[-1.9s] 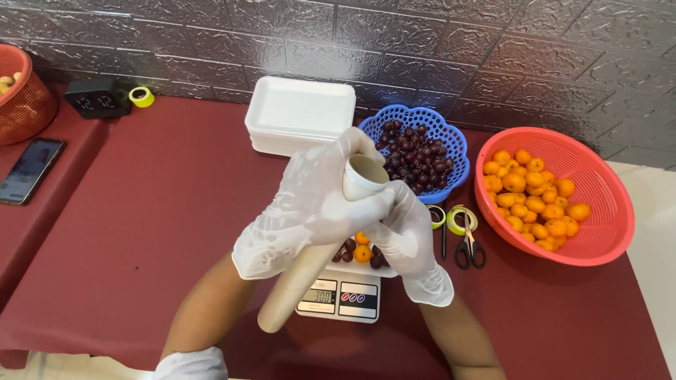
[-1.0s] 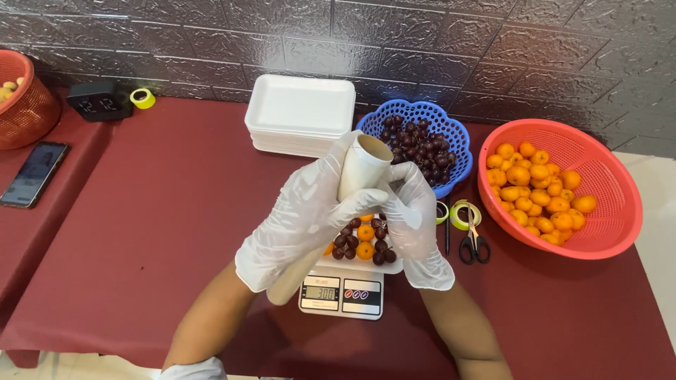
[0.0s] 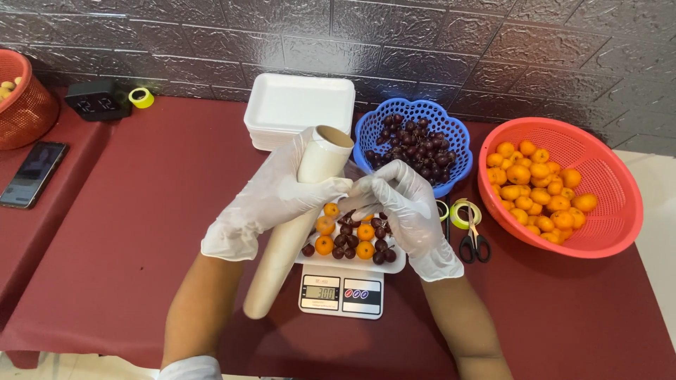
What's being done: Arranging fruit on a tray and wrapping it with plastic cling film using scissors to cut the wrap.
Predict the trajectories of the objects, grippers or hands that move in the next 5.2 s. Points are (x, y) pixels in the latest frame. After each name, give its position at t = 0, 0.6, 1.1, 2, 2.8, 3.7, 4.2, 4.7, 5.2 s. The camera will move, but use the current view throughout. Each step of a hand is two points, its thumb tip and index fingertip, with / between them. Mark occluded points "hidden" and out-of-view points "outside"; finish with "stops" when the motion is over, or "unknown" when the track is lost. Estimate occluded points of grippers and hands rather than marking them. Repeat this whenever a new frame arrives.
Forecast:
roll of clear cling film: (295, 222) (292, 222) (275, 223) (294, 209) (268, 212) (264, 185) (249, 175) (232, 177) (229, 168)
left hand: (352, 189)/(345, 145) (357, 195)/(348, 155) (333, 181)/(322, 152) (348, 159)/(328, 131) (315, 148)/(295, 125) (304, 107)/(283, 93) (277, 92)/(255, 72) (250, 81)/(261, 85) (258, 79)/(225, 70)
right hand: (371, 179)/(368, 185) (364, 187)/(372, 160) (373, 191)/(380, 186) (305, 221)/(305, 204) (307, 222)/(301, 228) (299, 231)/(291, 228) (295, 250)/(288, 223) (292, 242)/(286, 241) (292, 243)/(286, 242)

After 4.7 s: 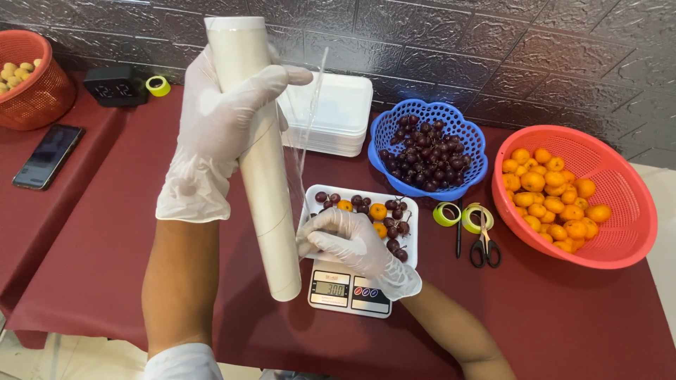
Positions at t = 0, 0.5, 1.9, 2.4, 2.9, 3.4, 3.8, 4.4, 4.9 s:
roll of clear cling film: (263, 169) (258, 160) (465, 152) (449, 141) (416, 117) (363, 140) (356, 138) (338, 133) (310, 153)
left hand: (290, 75)/(298, 79) (294, 73)/(260, 63) (413, 215)/(421, 170) (395, 190)/(400, 153) (372, 167)/(365, 125) (375, 181)/(352, 152) (366, 166)/(354, 148) (351, 167)/(337, 146) (335, 172)/(325, 165)
right hand: (310, 238)/(303, 236) (310, 238)/(303, 238) (399, 196)/(409, 163) (408, 178)/(399, 156) (409, 179)/(396, 145) (395, 176)/(384, 144) (410, 179)/(395, 138) (416, 171)/(376, 159) (413, 154)/(366, 170)

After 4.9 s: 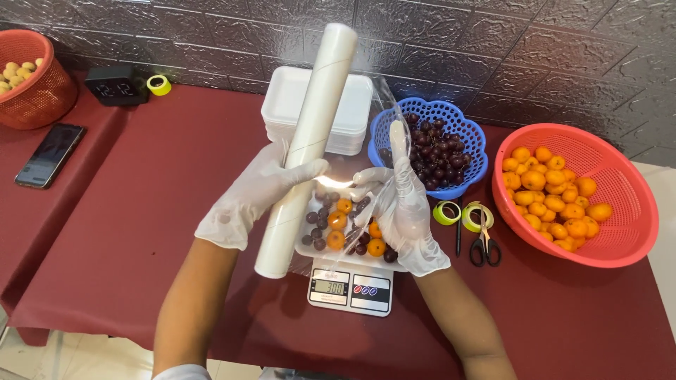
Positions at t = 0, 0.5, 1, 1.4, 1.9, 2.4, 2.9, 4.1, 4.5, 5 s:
roll of clear cling film: (307, 150) (289, 174) (269, 182) (288, 210) (303, 235) (304, 229) (323, 230) (310, 221) (301, 220) (282, 219)
left hand: (333, 168)/(323, 162) (296, 160)/(301, 166) (290, 173)/(283, 169) (305, 205)/(306, 192) (318, 216)/(321, 213) (327, 220)/(322, 215) (343, 215)/(341, 209) (332, 206)/(323, 207) (311, 204)/(309, 202) (311, 206)/(297, 210)
right hand: (411, 151)/(364, 167) (385, 159)/(374, 135) (397, 149)/(356, 163) (416, 175)/(378, 186) (430, 213)/(417, 195) (450, 219)/(437, 203) (463, 228)/(452, 211) (437, 204)/(422, 198) stops

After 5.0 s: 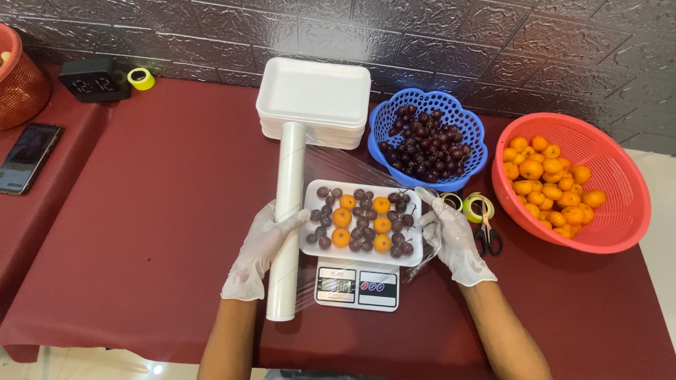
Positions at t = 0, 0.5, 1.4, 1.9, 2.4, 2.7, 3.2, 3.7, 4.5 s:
left hand: (317, 207)/(301, 211) (306, 200)/(295, 211) (297, 195)/(289, 209) (298, 201)/(291, 215) (298, 201)/(286, 208) (298, 203)/(282, 206) (301, 199)/(288, 206) (303, 195)/(297, 211) (314, 215)/(299, 215)
right hand: (435, 198)/(420, 195) (441, 198)/(425, 194) (445, 203)/(429, 204) (438, 205)/(424, 202) (432, 198)/(420, 222) (433, 205)/(423, 202) (418, 207)/(416, 202) (416, 209)/(435, 203) (412, 211)/(412, 205)

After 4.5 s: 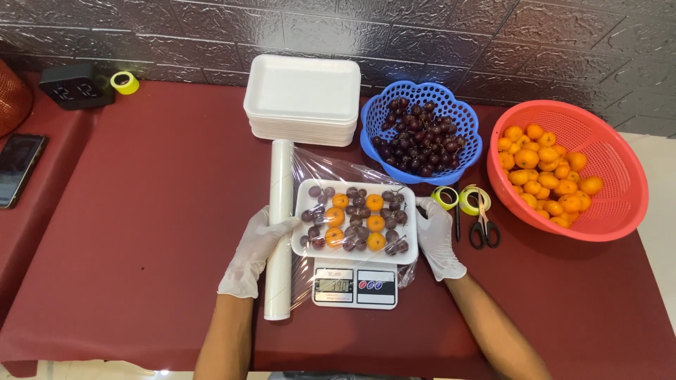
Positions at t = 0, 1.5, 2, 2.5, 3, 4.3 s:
left hand: (305, 217)/(290, 217) (306, 216)/(289, 217) (292, 218)/(277, 220) (306, 213)/(288, 217) stops
right hand: (406, 207)/(406, 200) (405, 201)/(404, 198) (412, 206)/(406, 194) (414, 257)/(432, 215) (404, 259)/(420, 220) (417, 225)/(407, 222)

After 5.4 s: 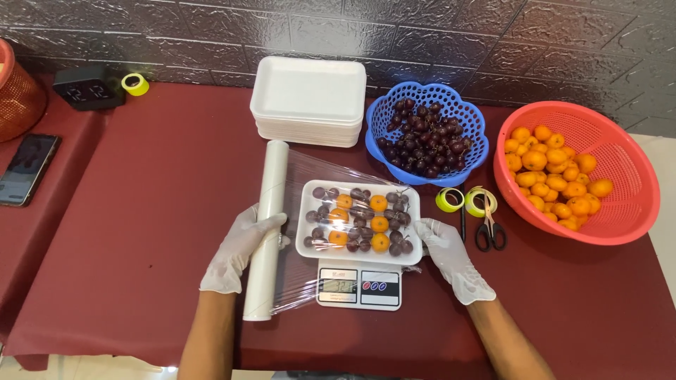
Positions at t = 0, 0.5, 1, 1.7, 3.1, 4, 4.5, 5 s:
roll of clear cling film: (267, 229) (255, 223) (244, 224) (237, 225) stops
black-handled scissors: (489, 227) (489, 227) (489, 227) (489, 227) (490, 224) (461, 259) (312, 337) (264, 336)
left hand: (291, 217)/(281, 219) (271, 200)/(264, 204) (261, 202)/(258, 212) (249, 208)/(252, 208) (253, 203)/(258, 203) (246, 202)/(252, 208) stops
right hand: (417, 223)/(409, 225) (417, 224)/(410, 224) (417, 224)/(409, 223) (413, 222)/(403, 224) (487, 236)/(498, 222) (451, 280)/(451, 253) (304, 349)/(303, 342) (260, 346)/(267, 343)

